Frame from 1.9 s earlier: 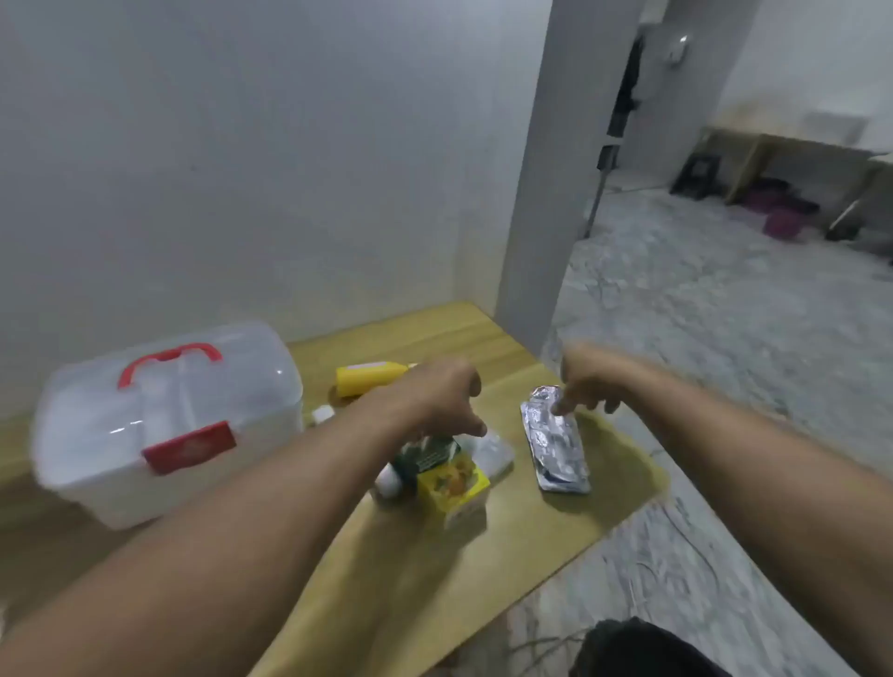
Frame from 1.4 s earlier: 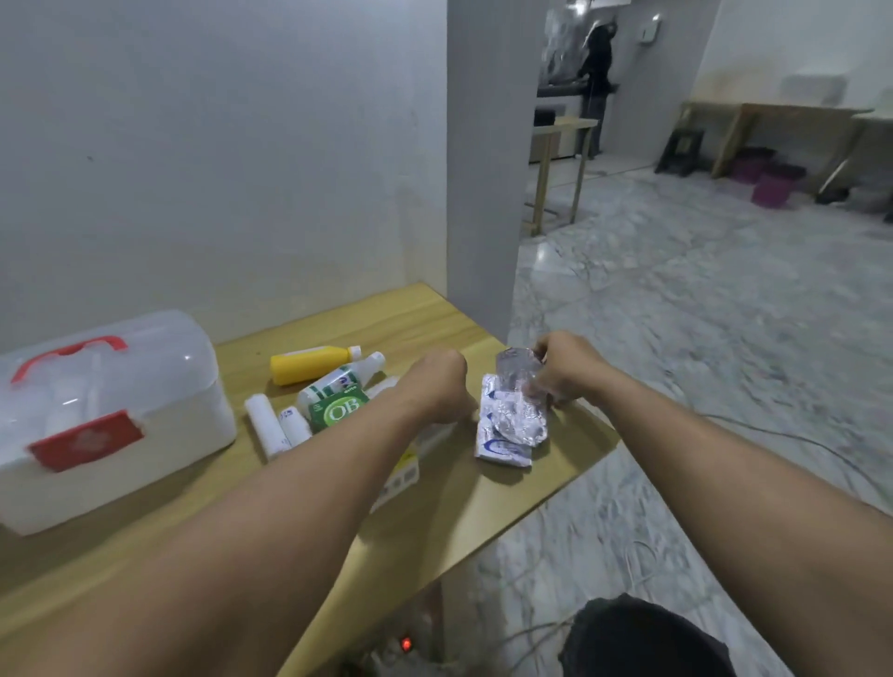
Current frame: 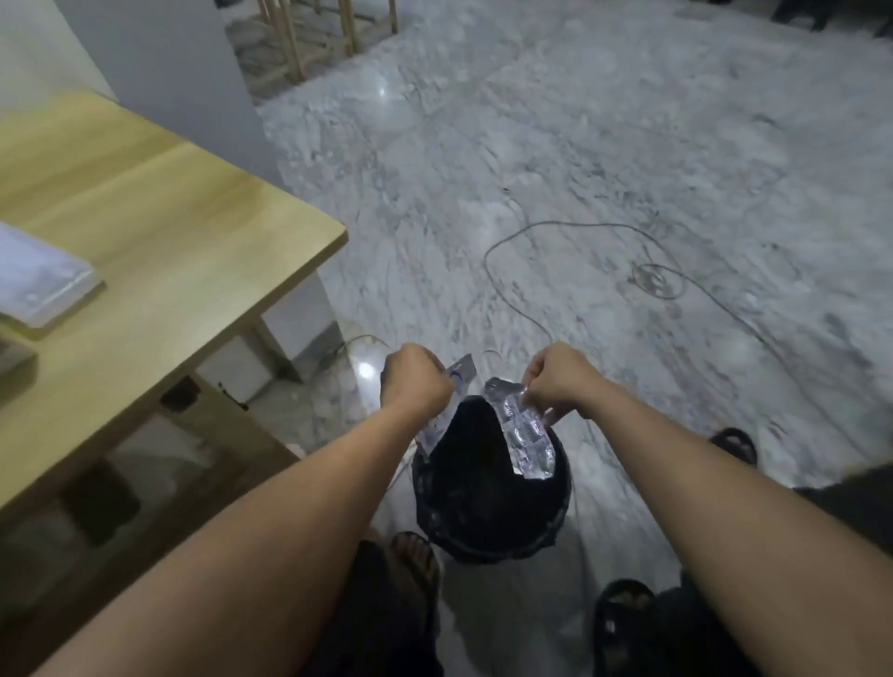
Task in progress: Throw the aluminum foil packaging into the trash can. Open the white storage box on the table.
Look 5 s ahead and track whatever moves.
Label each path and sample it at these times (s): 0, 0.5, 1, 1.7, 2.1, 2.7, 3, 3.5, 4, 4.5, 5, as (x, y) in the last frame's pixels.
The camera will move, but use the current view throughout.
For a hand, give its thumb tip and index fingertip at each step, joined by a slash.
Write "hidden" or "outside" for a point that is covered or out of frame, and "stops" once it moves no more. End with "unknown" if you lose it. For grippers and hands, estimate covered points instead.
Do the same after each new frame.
crumpled silver foil pack: (522, 430) (515, 481) (490, 491) (490, 491) hidden hidden hidden hidden hidden hidden hidden
printed silver foil pack: (445, 406) (460, 456) (481, 496) hidden hidden hidden hidden hidden hidden hidden hidden
left hand: (435, 382)/(439, 396) (445, 429)/(454, 425) (461, 405)/(441, 408) (316, 187)/(294, 160) outside unknown
right hand: (532, 408)/(528, 398) (527, 443)/(519, 439) (505, 406)/(506, 397) (395, 200)/(394, 169) outside outside outside outside outside outside unknown

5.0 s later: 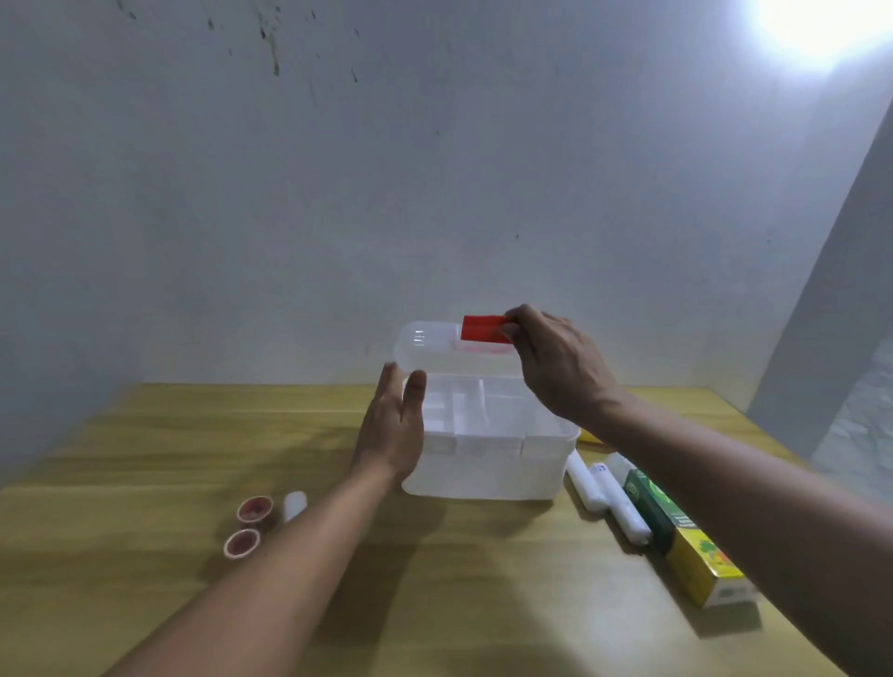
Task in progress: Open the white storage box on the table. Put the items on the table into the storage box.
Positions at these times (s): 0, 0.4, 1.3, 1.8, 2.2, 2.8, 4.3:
translucent storage box lid with red handle: (477, 339) (478, 325) (476, 312) stops
green and yellow medicine carton: (689, 542) (689, 542) (689, 542) (689, 542) (700, 536) (629, 435) (506, 412)
left hand: (425, 367)/(408, 371) (448, 397)/(407, 372) (454, 385)/(406, 371) (466, 420)/(387, 389) (479, 445)/(406, 388) (476, 451)/(425, 395) (477, 445)/(440, 390)
right hand: (510, 323)/(511, 325) (510, 258)/(509, 249) (553, 349)/(557, 317) (646, 475)/(672, 460) (654, 525)/(682, 496) (591, 416)/(605, 396) (516, 409)/(523, 408)

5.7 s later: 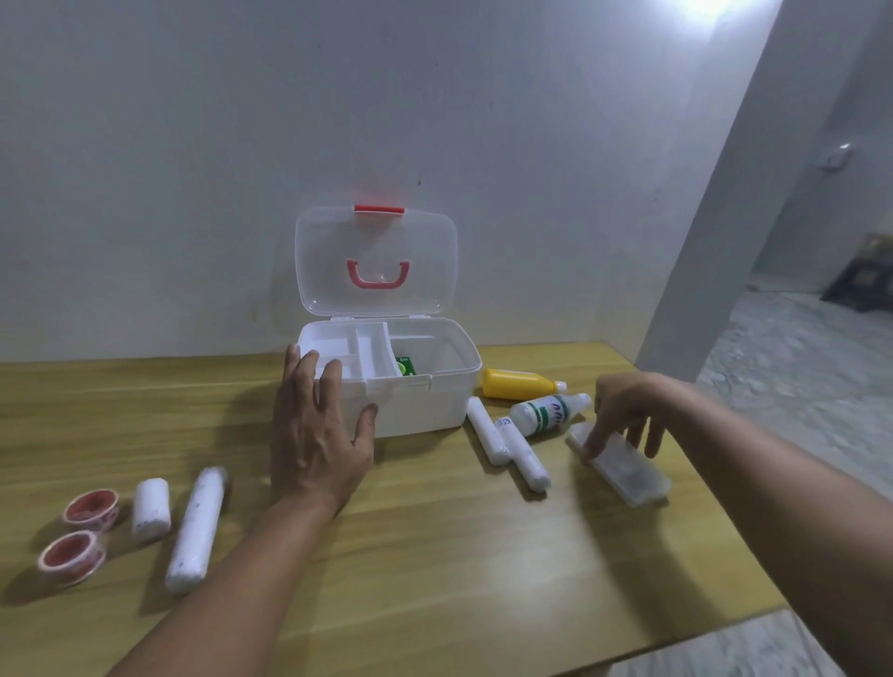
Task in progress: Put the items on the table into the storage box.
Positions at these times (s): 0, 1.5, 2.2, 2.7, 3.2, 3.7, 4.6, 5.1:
flat translucent plastic case: (618, 463) (428, 364) (408, 359) stops
yellow bottle with white cap: (520, 385) (520, 385) (507, 383) (501, 384) (517, 328) (449, 343) (443, 355) (443, 355)
white bottle with green label: (550, 412) (550, 412) (550, 412) (550, 412) (550, 412) (550, 412) (567, 436) (491, 300)
left hand: (366, 404)/(331, 371) (365, 407)/(337, 375) (365, 410)/(345, 372) (367, 389)/(346, 370) (378, 346)/(336, 314) stops
right hand: (595, 473)/(613, 436) (426, 352)/(423, 348) (538, 389)/(527, 369) (517, 394)/(523, 378) (544, 306)/(530, 300) (458, 309)/(442, 306) (605, 450)/(575, 422) (511, 282)/(499, 264)

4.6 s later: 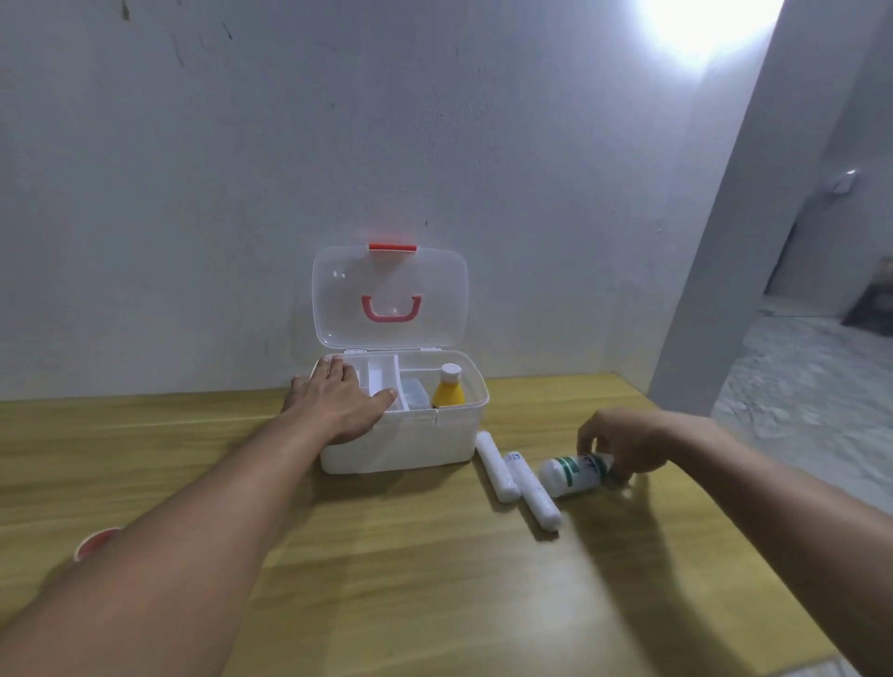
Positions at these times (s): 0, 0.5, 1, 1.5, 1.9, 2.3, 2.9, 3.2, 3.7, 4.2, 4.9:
white bottle with green label: (576, 473) (495, 338) (424, 382) (424, 391) stops
white gauze roll with blue label: (533, 490) (533, 490) (533, 490) (533, 490) (533, 490) (537, 494) (474, 361) (465, 387) (471, 360) (513, 474) (453, 488)
plain white gauze roll: (497, 466) (497, 466) (497, 466) (497, 466) (497, 466) (497, 466) (497, 466) (497, 466) (497, 466) (497, 466) (480, 482)
right hand: (617, 487)/(586, 457) (515, 318)/(502, 301) (422, 381)/(411, 357) (453, 368)/(440, 359) (493, 349)/(483, 338) (523, 478)/(520, 459) (477, 335)/(476, 319) (462, 376)/(461, 366) (486, 329)/(475, 324) (488, 442)/(491, 431) (472, 464)/(485, 467)

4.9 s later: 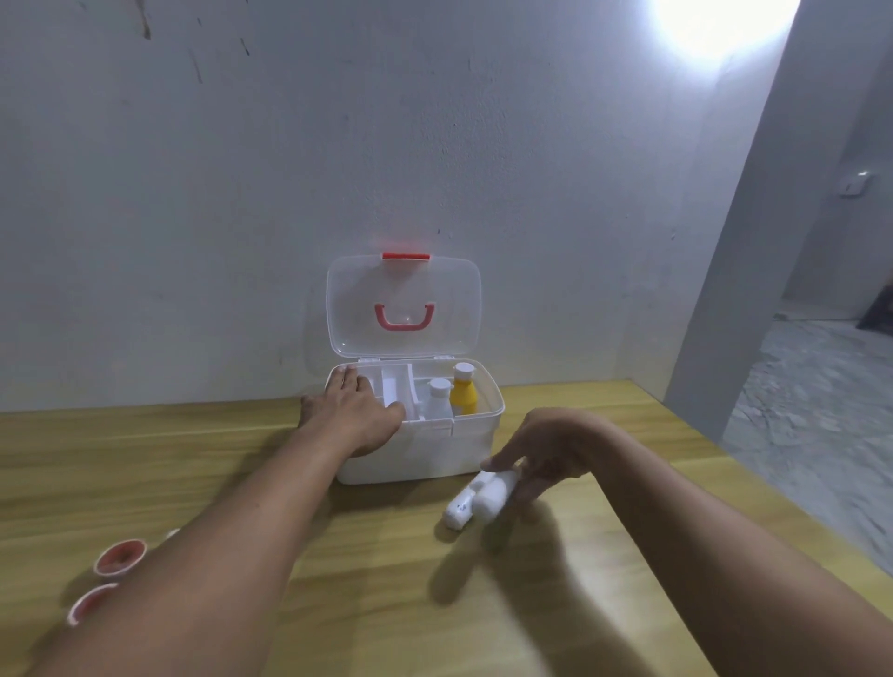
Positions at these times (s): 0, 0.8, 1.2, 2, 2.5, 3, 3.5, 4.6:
white gauze roll with blue label: (470, 500) (519, 353) (488, 373) (477, 383) (469, 402) (471, 406) hidden hidden
plain white gauze roll: (497, 493) (494, 337) (464, 366) hidden hidden hidden hidden hidden
left hand: (392, 399)/(357, 369) (391, 399)/(357, 369) (391, 400)/(357, 369) (393, 399)/(357, 370) (392, 399)/(356, 370) (391, 398)/(356, 369) (375, 366)/(349, 346) (246, 525)/(206, 554)
right hand: (489, 475)/(502, 478) (503, 314)/(491, 299) (482, 346)/(465, 336) (480, 360)/(467, 362) (475, 395)/(466, 385) (465, 387)/(474, 391) (441, 382)/(459, 356) (438, 390)/(460, 358)

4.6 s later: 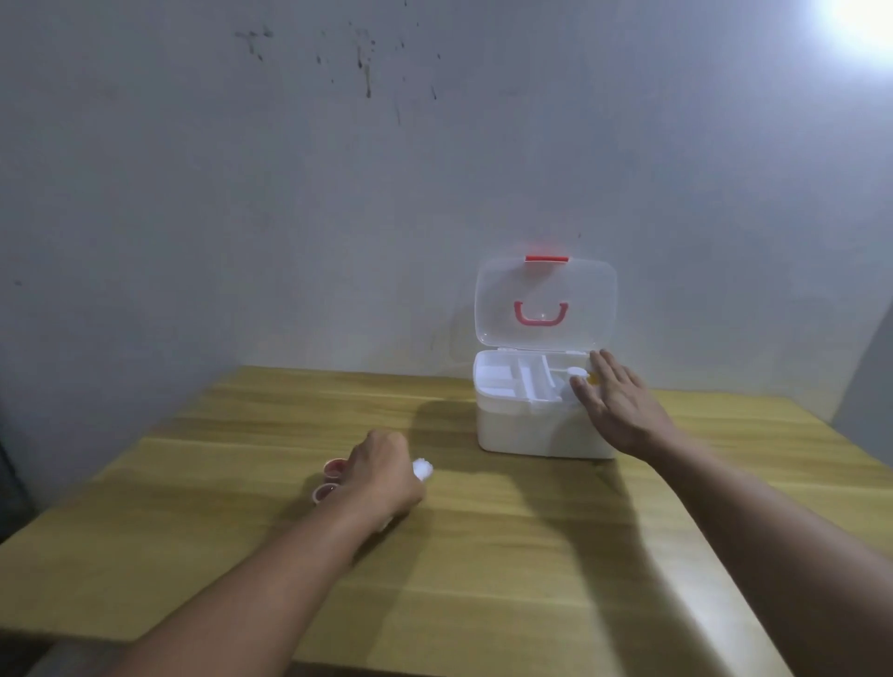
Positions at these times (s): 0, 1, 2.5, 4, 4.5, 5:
long white bandage roll: (414, 473) (526, 362) (538, 377) stops
red and white tape roll: (336, 470) hidden (415, 404) (523, 376) (519, 385) (519, 385)
left hand: (418, 461)/(390, 478) (533, 354)/(516, 359) (413, 414)/(426, 395) (508, 376)/(508, 384) (514, 367)/(513, 357) (495, 294)/(488, 310)

